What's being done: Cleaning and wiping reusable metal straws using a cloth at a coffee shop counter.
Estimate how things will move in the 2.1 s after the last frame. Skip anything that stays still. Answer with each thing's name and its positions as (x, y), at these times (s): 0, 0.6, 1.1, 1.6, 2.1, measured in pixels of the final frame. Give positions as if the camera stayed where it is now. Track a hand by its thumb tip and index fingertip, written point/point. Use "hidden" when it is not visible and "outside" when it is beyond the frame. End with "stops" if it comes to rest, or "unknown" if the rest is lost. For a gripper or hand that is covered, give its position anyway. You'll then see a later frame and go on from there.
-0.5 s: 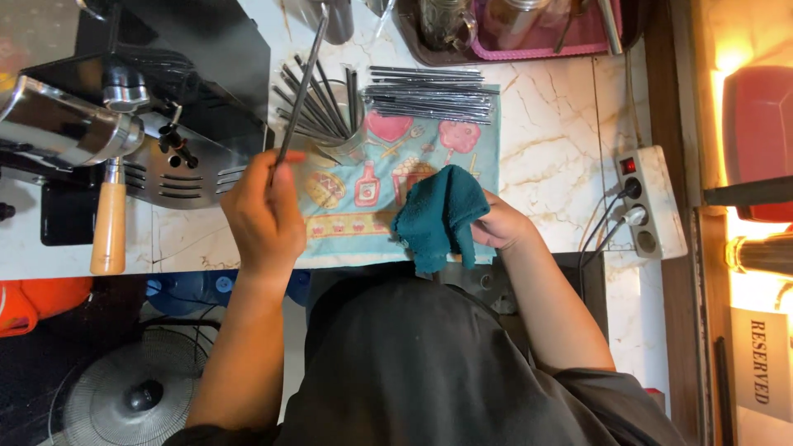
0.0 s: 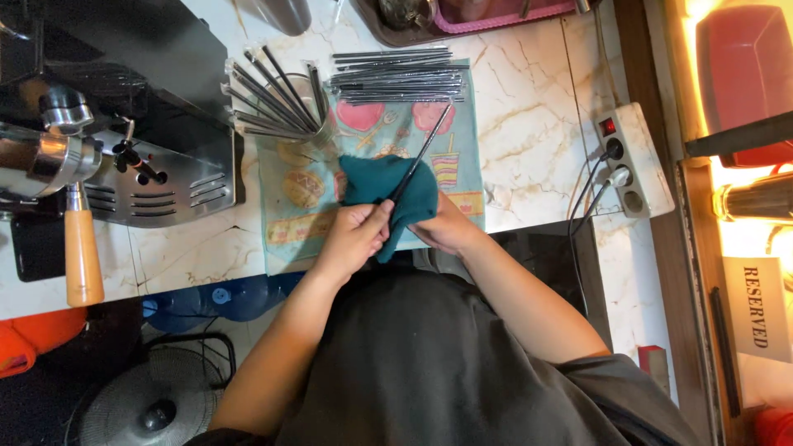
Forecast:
metal straw: (418, 159) (419, 165) (418, 194) (412, 172) (412, 154)
dark teal cloth: (389, 193) (383, 202) (427, 176) (472, 155) (388, 201)
left hand: (386, 207)/(385, 234) (381, 224)/(386, 243) (378, 235)/(381, 256) (367, 227)/(365, 251) (379, 215)/(381, 242)
right hand: (408, 211)/(401, 199) (397, 213)/(391, 217) (443, 169)/(438, 159) (500, 130)/(482, 129) (396, 212)/(389, 215)

